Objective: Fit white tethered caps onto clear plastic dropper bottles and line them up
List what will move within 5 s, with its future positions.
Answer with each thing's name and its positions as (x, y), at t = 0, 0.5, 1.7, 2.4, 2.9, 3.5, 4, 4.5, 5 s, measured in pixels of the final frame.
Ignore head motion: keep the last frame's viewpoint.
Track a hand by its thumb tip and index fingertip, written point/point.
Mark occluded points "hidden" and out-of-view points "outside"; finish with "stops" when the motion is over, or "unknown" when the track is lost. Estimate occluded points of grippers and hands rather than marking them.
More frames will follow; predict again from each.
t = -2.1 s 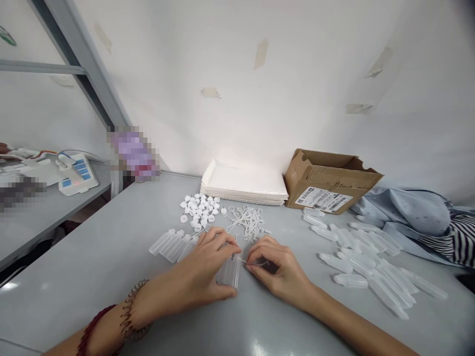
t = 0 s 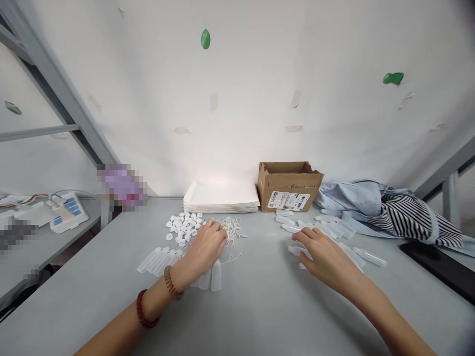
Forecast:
clear dropper bottle: (299, 252) (293, 244) (275, 255) (262, 267) stops
white plastic cap tether: hidden (224, 228) (203, 211) (216, 223) (219, 224) (228, 249) (237, 257) (241, 258) (244, 258)
left hand: (224, 235)/(226, 242) (224, 227)/(226, 230) (210, 209)/(211, 211) (218, 221)/(220, 229) (220, 224)/(222, 231) (233, 237)/(233, 247) (241, 252)/(242, 253) (243, 254)/(245, 259) (243, 257)/(244, 260)
right hand: (307, 250)/(293, 246) (291, 245)/(281, 237) (275, 258)/(266, 247) (266, 273)/(258, 260) (265, 271)/(258, 260) (265, 271)/(259, 257) stops

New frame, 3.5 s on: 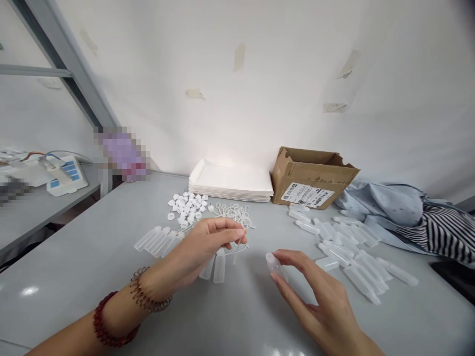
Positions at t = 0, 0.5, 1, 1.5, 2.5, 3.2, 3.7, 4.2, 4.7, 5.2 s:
clear dropper bottle: (278, 268) (275, 266) (275, 266) (276, 266) (271, 274) (266, 277) (242, 259) (231, 266) (228, 269) (230, 271)
white plastic cap tether: (238, 243) (247, 253) (253, 255) (255, 255) (261, 291) (288, 266) (264, 249) (253, 257) (251, 258) (249, 261)
left hand: (246, 230)/(245, 242) (253, 249)/(253, 249) (256, 251)/(255, 257) (255, 254)/(254, 258) (259, 261)/(261, 269) (258, 286)/(272, 264) (237, 270)/(250, 248) (230, 277)/(238, 262) (230, 279)/(237, 264) (224, 281)/(231, 267)
right hand: (280, 275)/(275, 258) (277, 274)/(273, 255) (277, 274)/(273, 255) (277, 273)/(272, 254) (271, 277)/(264, 260) (272, 268)/(256, 256) (274, 254)/(269, 246) (267, 257)/(263, 262) (265, 263)/(262, 267) (263, 265)/(261, 274)

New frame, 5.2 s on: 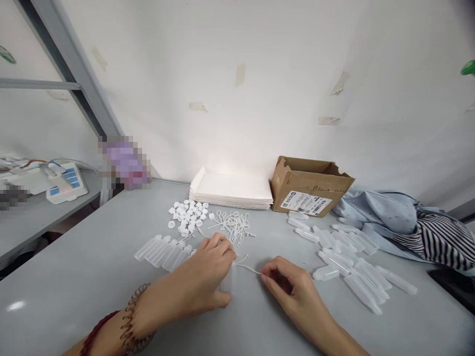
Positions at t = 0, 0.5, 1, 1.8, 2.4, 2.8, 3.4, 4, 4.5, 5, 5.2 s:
left hand: (225, 290)/(232, 275) (224, 289)/(233, 276) (228, 290)/(236, 275) (225, 290)/(233, 272) (223, 298)/(232, 274) (223, 295)/(229, 277) (232, 315)/(234, 266) (226, 300)/(231, 273) (239, 311)/(237, 259) (210, 225)/(210, 229) (205, 226)/(206, 231)
right hand: (264, 273)/(262, 282) (265, 274)/(263, 273) (263, 278)/(247, 271) (263, 280)/(254, 277) (263, 281)/(254, 269) (265, 278)/(255, 270) (312, 250)/(310, 238) (310, 255)/(306, 250) (315, 251)/(311, 248) (349, 267)/(333, 260) (340, 270)/(327, 272)

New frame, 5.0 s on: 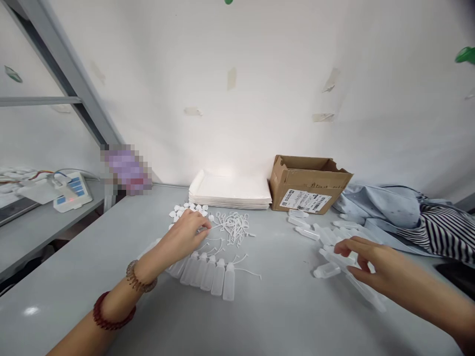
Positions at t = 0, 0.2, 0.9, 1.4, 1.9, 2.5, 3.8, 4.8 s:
clear dropper bottle: (327, 271) (327, 271) (328, 273) (325, 274) (298, 266) (280, 267) (276, 291) (266, 278)
white plastic cap tether: hidden hidden (208, 233) (215, 237) (224, 243) (259, 242) (277, 270) (283, 271)
left hand: (209, 228)/(210, 232) (205, 229)/(206, 234) (200, 230)/(200, 237) (208, 234)/(206, 239) (227, 237)/(225, 243) (250, 260)/(250, 262) (268, 304)/(275, 296) (283, 317)/(275, 269)
right hand: (350, 265)/(334, 258) (341, 269)/(329, 271) (331, 274)/(320, 274) (323, 278)/(313, 275) (297, 272)/(288, 264) (279, 277)/(275, 272) (277, 310)/(271, 284) (268, 286)/(268, 279)

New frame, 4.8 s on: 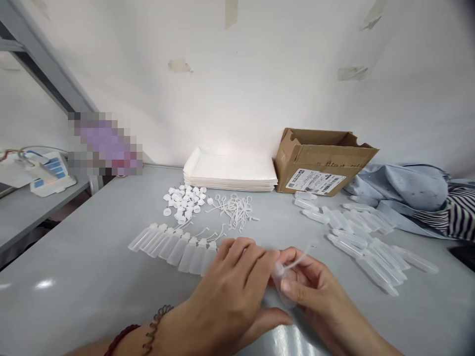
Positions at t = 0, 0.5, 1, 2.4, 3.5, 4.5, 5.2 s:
clear dropper bottle: (283, 283) (287, 298) (291, 298) (278, 295) (246, 270) (240, 271) (242, 271)
white plastic cap tether: (295, 262) (291, 248) (317, 270) (301, 262) (264, 256) (257, 259) (258, 258)
left hand: (295, 311)/(285, 260) (304, 319)/(282, 263) (276, 289)/(279, 264) (264, 291)/(276, 272) (239, 283)/(247, 265) (238, 283)/(246, 261) (240, 288)/(247, 258)
right hand: (278, 281)/(277, 269) (278, 281)/(277, 275) (295, 286)/(286, 275) (275, 266)/(271, 275) (278, 259)/(266, 257) (273, 261)/(264, 264) (273, 265)/(261, 252)

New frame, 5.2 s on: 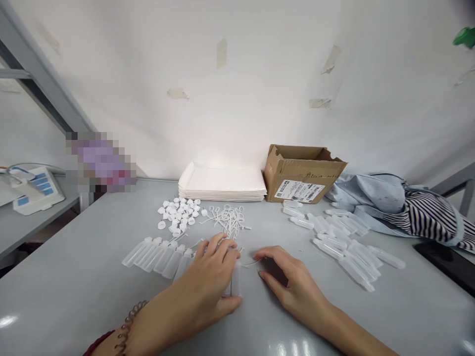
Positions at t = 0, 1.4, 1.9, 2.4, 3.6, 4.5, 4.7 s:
clear dropper bottle: (237, 279) (239, 283) (236, 285) stops
clear dropper bottle: (328, 248) (328, 248) (328, 248) (328, 248) (305, 231) (240, 208) (245, 206)
white plastic cap tether: hidden hidden hidden hidden (222, 208) (210, 219) (214, 216)
left hand: (236, 297)/(242, 266) (236, 300)/(242, 267) (240, 313)/(241, 270) (205, 221)/(207, 222) (213, 222)/(216, 232) (204, 220)/(213, 220) (207, 219)/(215, 220)
right hand: (266, 272)/(254, 259) (255, 306)/(238, 268) (254, 306)/(235, 268) (266, 280)/(253, 258) (305, 230)/(292, 224) (245, 212)/(235, 189) (250, 212)/(237, 199)

